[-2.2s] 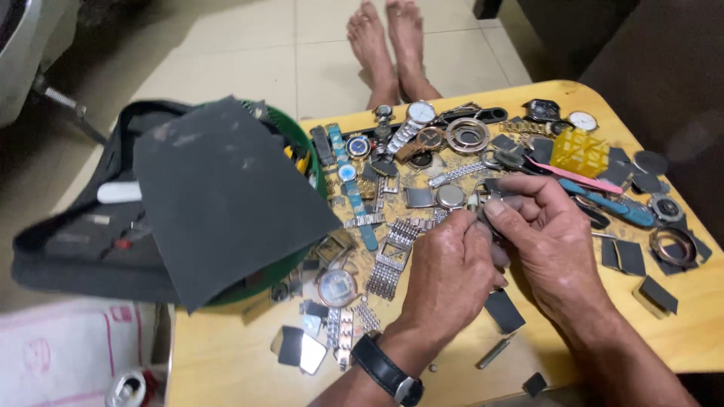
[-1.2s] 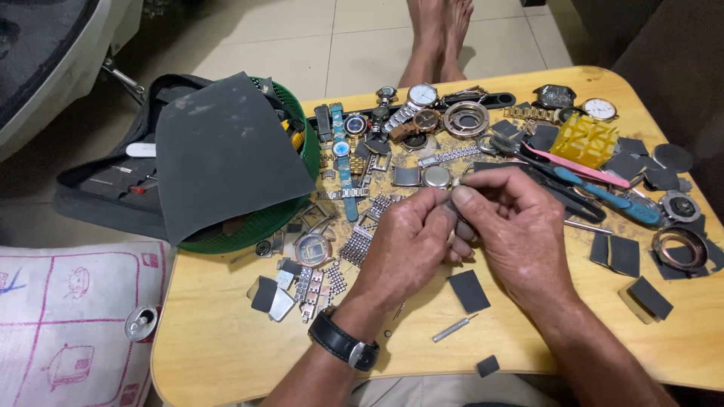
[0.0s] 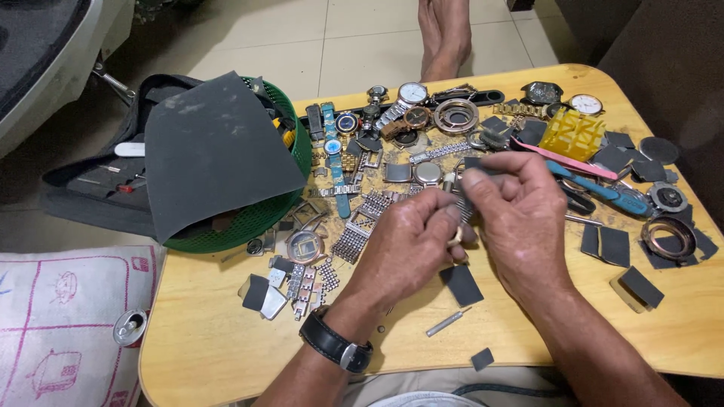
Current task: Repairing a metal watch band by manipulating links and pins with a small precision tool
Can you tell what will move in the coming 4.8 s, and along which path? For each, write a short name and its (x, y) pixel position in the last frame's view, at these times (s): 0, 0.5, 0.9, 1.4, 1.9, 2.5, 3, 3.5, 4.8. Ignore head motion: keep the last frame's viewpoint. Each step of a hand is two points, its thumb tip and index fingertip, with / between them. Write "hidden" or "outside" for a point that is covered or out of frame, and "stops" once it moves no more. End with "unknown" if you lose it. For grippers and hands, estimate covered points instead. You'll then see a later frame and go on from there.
small dark sandpaper piece: (473, 170) (473, 170) (476, 170) (455, 193) (466, 187) (472, 177) (464, 196) (475, 176) (461, 189)
left hand: (455, 216)/(468, 222) (461, 216)/(466, 213) (461, 222)/(469, 216) (452, 213)/(459, 216) (448, 208)/(465, 215) (453, 217)/(462, 218) (456, 210)/(463, 222) (464, 214)/(473, 219) (454, 199)/(456, 220)
right hand: (472, 181)/(484, 160) (472, 183)/(486, 156) (482, 176)/(492, 163) (464, 193)/(481, 159) (477, 183)/(490, 151) (480, 180)/(482, 162) (472, 187)/(483, 158) (486, 174)/(492, 159) (469, 186)/(471, 173)

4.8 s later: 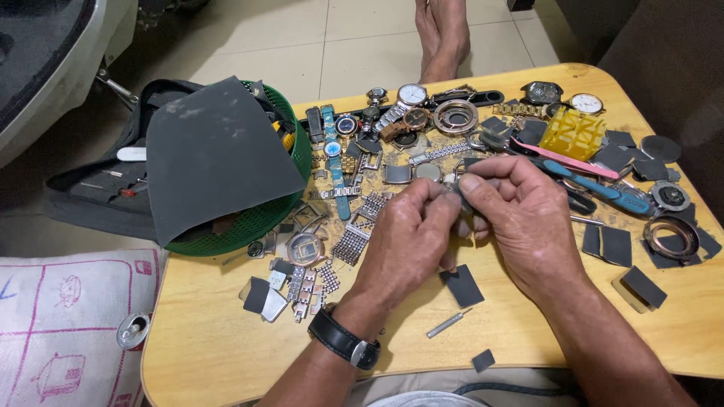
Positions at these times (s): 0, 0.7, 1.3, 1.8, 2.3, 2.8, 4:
small dark sandpaper piece: (462, 190) (450, 202) (453, 198) (454, 193) (462, 189) (455, 195) (473, 169)
left hand: (454, 201)/(456, 221) (441, 195)/(454, 209) (448, 197)/(456, 217) (444, 194)/(454, 213) (451, 199)/(465, 209) (449, 190)/(460, 207) (457, 209)/(461, 222)
right hand: (469, 187)/(471, 174) (459, 202)/(463, 178) (458, 199)/(453, 181) (459, 189)/(462, 177) (467, 178)/(479, 179) (457, 186)/(473, 188) (471, 185)/(488, 164)

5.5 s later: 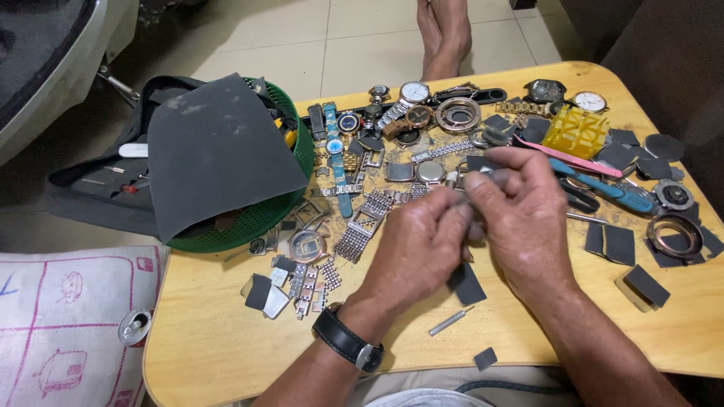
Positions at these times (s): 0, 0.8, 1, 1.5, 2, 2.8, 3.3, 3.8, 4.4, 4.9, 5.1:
small dark sandpaper piece: (476, 168) (472, 166) (464, 187) (459, 194) (461, 188) (474, 167) (477, 168) (477, 167) (473, 188) (479, 167) (473, 185)
left hand: (467, 214)/(477, 223) (456, 202)/(467, 206) (460, 207)/(470, 213) (460, 206)/(469, 213) (459, 205)/(469, 211) (465, 213)/(475, 226) (461, 212)/(468, 224) (459, 205)/(469, 214) (457, 208)/(472, 212) (461, 209)/(475, 208) (472, 206)/(476, 215)
right hand: (474, 187)/(490, 153) (474, 180)/(472, 159) (468, 187)/(473, 160) (465, 193)/(480, 153) (468, 183)/(463, 178) (473, 182)/(487, 156) (476, 181)/(493, 157) (474, 182)/(501, 158) (477, 190)/(500, 153) (486, 176)/(494, 158) (481, 185)/(475, 164)

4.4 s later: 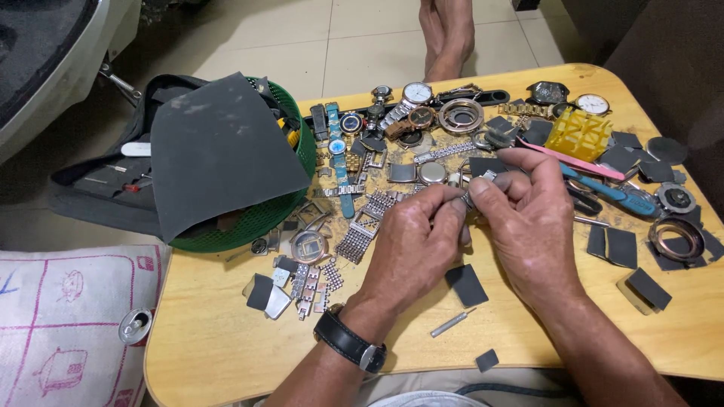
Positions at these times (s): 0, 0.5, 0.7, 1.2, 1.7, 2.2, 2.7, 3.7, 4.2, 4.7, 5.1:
small dark sandpaper piece: (474, 189) (480, 167) (474, 186) (481, 167) (480, 167) (463, 188) (478, 169) stops
left hand: (459, 208)/(474, 213) (462, 210)/(476, 209) (473, 207)/(478, 216) (464, 210)/(475, 215) (463, 211)/(481, 200) (454, 202)/(468, 188) (459, 206)/(477, 192) (469, 211)/(482, 212) (464, 212)/(483, 216) (464, 211)/(480, 216) (477, 218)/(483, 211)
right hand: (478, 190)/(501, 153) (488, 176)/(495, 158) (482, 185)/(477, 164) (481, 185)/(498, 160) (483, 179)/(501, 158) (469, 184)/(476, 178) (484, 181)/(492, 166) (483, 178)/(501, 156) (484, 174)/(495, 162) (479, 176)/(489, 153) (485, 172)/(489, 164)

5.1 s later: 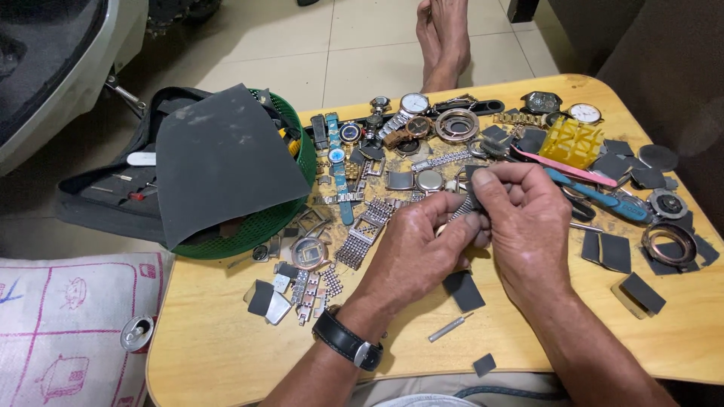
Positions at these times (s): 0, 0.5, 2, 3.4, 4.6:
small dark sandpaper piece: (474, 180) (457, 199) (468, 199) (455, 200) (459, 199)
left hand: (475, 225)/(481, 218) (454, 213)/(469, 223) (461, 216)/(470, 221) (456, 210)/(472, 211) (456, 209)/(471, 216)
right hand: (483, 181)/(487, 173) (463, 198)/(472, 168) (474, 196)/(496, 170) (463, 195)/(469, 176) (465, 193)/(475, 170)

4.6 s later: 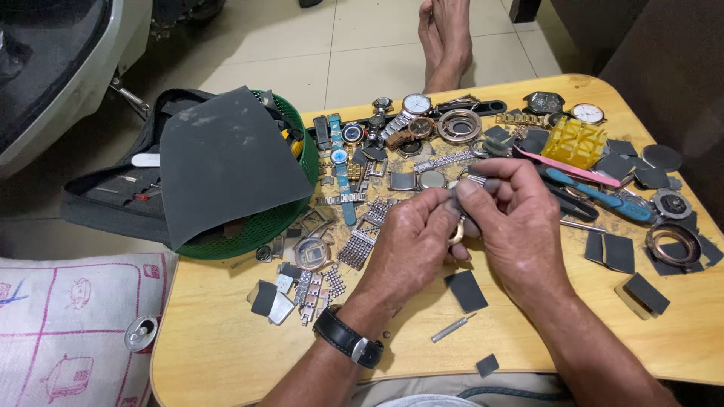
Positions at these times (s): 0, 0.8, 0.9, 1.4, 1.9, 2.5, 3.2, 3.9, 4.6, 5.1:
wristwatch with silver link band: (458, 215) (467, 216) (466, 217) (461, 215) (463, 210) (475, 212) (469, 210) (468, 207) (471, 208) (460, 204)
small dark sandpaper piece: (458, 198) (474, 177) (473, 176) (461, 196) (465, 190) (477, 182) (463, 196) (460, 195) (468, 179) (458, 196)
left hand: (456, 208)/(471, 215) (463, 214)/(477, 216) (464, 214)/(476, 219) (457, 212)/(472, 219) (474, 217)/(475, 223) (470, 224)/(483, 223) (465, 215)/(472, 227) (460, 214)/(477, 225) (461, 217)/(479, 226) (455, 210)/(471, 221)
right hand: (464, 191)/(474, 168) (475, 189)/(482, 167) (472, 189)/(483, 165) (467, 187)/(455, 176) (473, 183)/(485, 184) (485, 178)/(494, 166) (471, 189)/(486, 158) (467, 182)/(486, 158) (478, 172)/(491, 156) (463, 184)/(475, 165)

